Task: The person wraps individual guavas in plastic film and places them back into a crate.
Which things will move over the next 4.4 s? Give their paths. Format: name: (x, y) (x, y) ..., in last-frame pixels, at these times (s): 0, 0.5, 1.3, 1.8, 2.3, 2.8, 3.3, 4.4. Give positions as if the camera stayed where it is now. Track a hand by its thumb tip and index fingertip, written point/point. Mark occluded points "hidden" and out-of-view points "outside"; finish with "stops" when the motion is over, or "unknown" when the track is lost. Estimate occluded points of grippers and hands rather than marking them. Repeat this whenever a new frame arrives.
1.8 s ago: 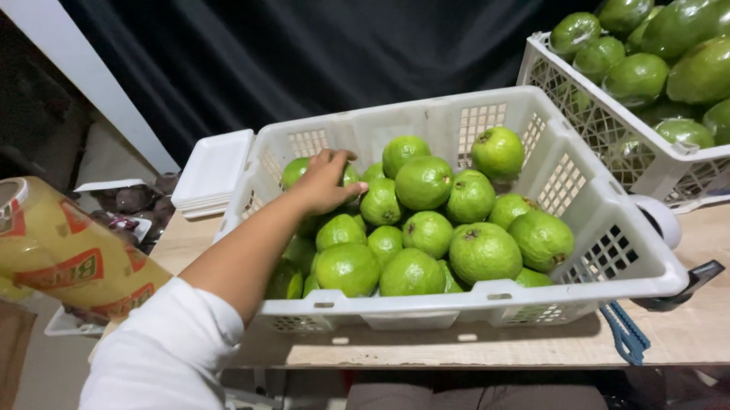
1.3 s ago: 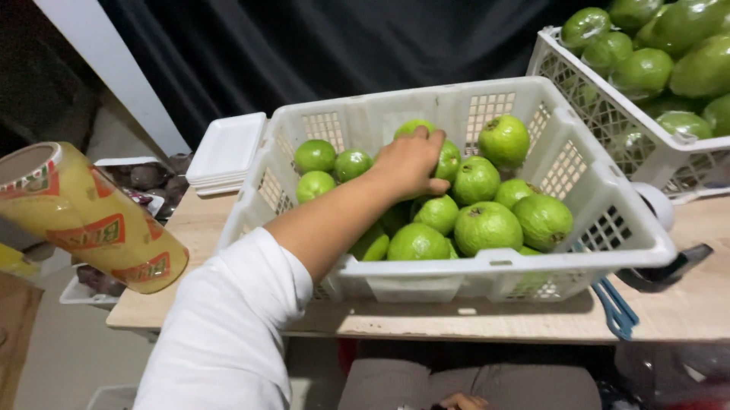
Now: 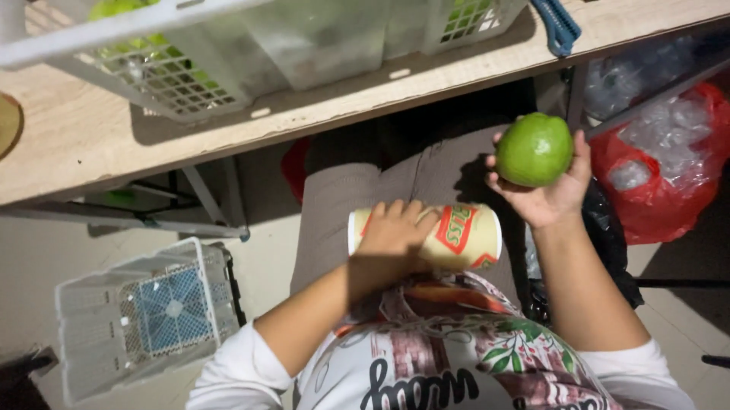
large green guava: (534, 149) (534, 183) (531, 196) (499, 241) (509, 235) (513, 219) (406, 236) (418, 227)
short yellow roll of plastic film: (424, 236) (424, 223) (427, 222) (416, 236) (412, 237) (422, 224) (430, 213) (414, 237)
left hand: (442, 263)/(434, 213) (457, 267)/(438, 199) (474, 202)/(472, 198) (467, 191)/(471, 190) (419, 211)/(418, 207) (434, 176)/(427, 186) (425, 164)/(421, 174) (452, 167)/(449, 174)
right hand: (582, 133)/(516, 122) (566, 163)/(524, 162) (559, 172)/(511, 175) (490, 230)/(461, 212) (510, 222)/(469, 207) (522, 239)/(498, 186) (427, 250)/(383, 208) (418, 261)/(412, 224)

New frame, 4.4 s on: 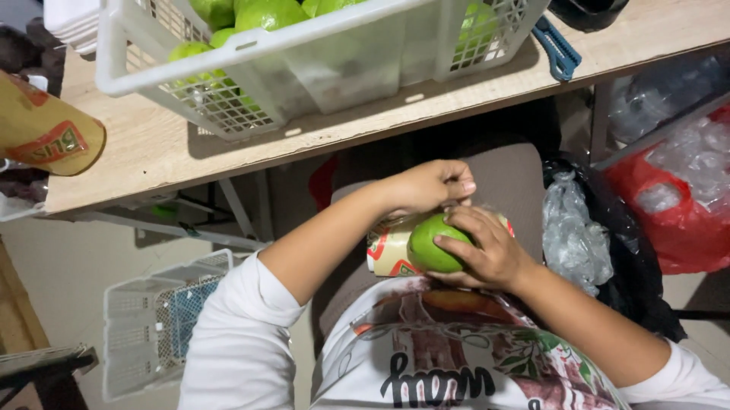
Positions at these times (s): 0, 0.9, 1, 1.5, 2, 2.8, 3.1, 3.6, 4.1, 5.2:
large green guava: (440, 243) (450, 232) (450, 233) (454, 241) (447, 235) (444, 246) (447, 251) (460, 215) (465, 229) (472, 202)
short yellow roll of plastic film: (433, 245) (447, 246) (446, 246) (446, 246) (480, 251) stops
left hand: (476, 186)/(472, 193) (460, 212)/(452, 211) (458, 212)/(452, 211) (471, 224)/(466, 217) (456, 263)/(456, 253) (455, 270)/(447, 220) (438, 197)/(460, 207) (461, 252)/(469, 183) (460, 265)/(458, 172) (479, 227)/(478, 187)
right hand: (439, 275)/(434, 239) (491, 192)/(470, 196) (488, 193)/(469, 203) (512, 198)/(509, 204) (460, 229)/(464, 189) (456, 280)/(446, 219) (455, 283)/(442, 217) (457, 244)/(450, 211) (474, 263)/(450, 198) (565, 44)/(565, 18)

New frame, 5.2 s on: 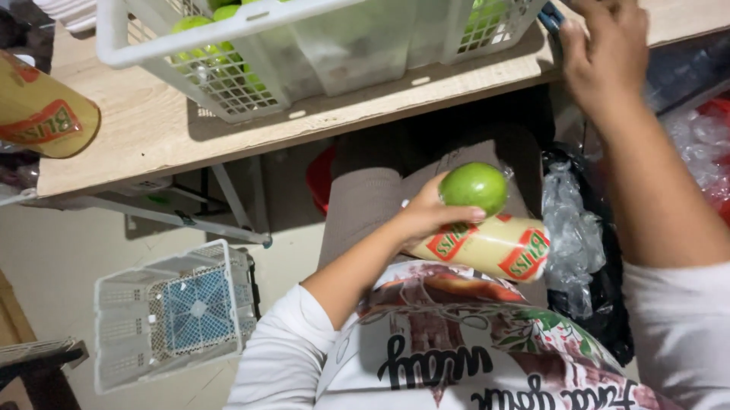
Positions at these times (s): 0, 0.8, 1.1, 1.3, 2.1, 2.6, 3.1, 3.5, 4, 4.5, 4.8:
large green guava: (473, 190) (481, 184) (481, 192) (481, 196) (479, 207) (499, 208) (456, 167) (457, 173) (462, 163) (421, 150) (440, 150)
short yellow roll of plastic film: (477, 244) (477, 244) (477, 244) (477, 244) (477, 244) (477, 244) (477, 244) (477, 244) (459, 232) (401, 235) (404, 235)
blue utility knife: (552, 20) (569, 249) (546, 226) (540, 216) (523, 246) (575, 199) (640, 140) (580, 30) (588, 34) stops
left hand: (480, 215)/(478, 176) (484, 214)/(481, 168) (485, 225)/(484, 171) (482, 228)/(483, 174) (479, 246)/(485, 179) (488, 251)/(504, 169) (454, 189)/(462, 171) (453, 187)/(460, 163) (468, 180)/(465, 155) (417, 158)/(426, 145) (438, 161)/(440, 140)
right hand: (568, 31)/(569, 5) (610, 280)/(597, 250) (560, 257)/(562, 230) (551, 251)/(556, 217) (526, 244)/(507, 236) (463, 240)/(459, 234) (661, 171)/(648, 148) (603, 42)/(623, 20) (494, 228)/(500, 204) (431, 215)/(434, 185) (491, 152)/(478, 151)

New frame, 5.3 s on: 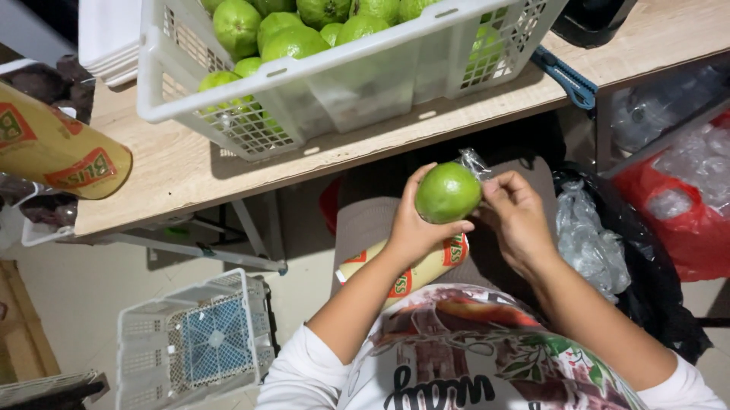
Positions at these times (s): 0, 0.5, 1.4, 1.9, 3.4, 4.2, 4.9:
large green guava: (447, 192) (482, 174) (429, 192) (430, 202) (453, 218) (446, 222) (411, 219)
left hand: (474, 228)/(435, 165) (412, 181)/(448, 186) (435, 205)/(409, 170) (415, 204)/(427, 187) (458, 249)/(453, 189) (471, 253)/(442, 196) (400, 227)/(405, 190)
right hand: (490, 185)/(495, 185) (474, 204)/(533, 151) (503, 157)/(501, 164) (459, 190)/(459, 194) (468, 170)/(466, 175) (453, 204)/(460, 204) outside

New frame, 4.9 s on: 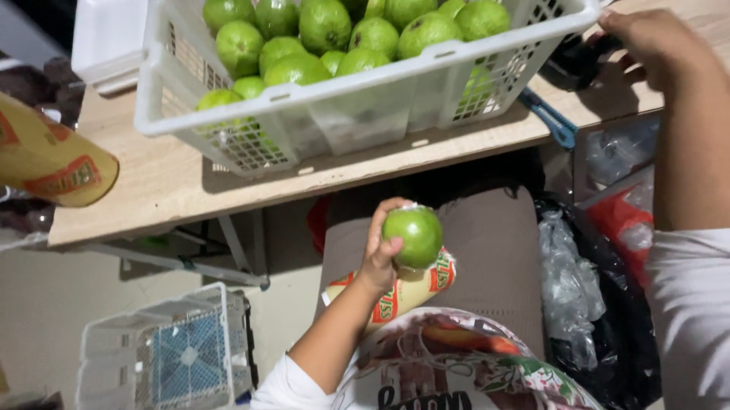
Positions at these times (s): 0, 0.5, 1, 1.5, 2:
large green guava: (412, 236) (412, 238) (410, 235) (414, 240) (440, 248)
left hand: (402, 243)/(407, 207) (398, 239)/(407, 209) (396, 236)/(405, 207) (399, 238)/(407, 207) (459, 275)/(445, 227)
right hand: (609, 12)/(597, 39) (632, 9)/(637, 11) (626, 48)/(627, 48) (627, 44)/(628, 67) (486, 223)/(465, 158)

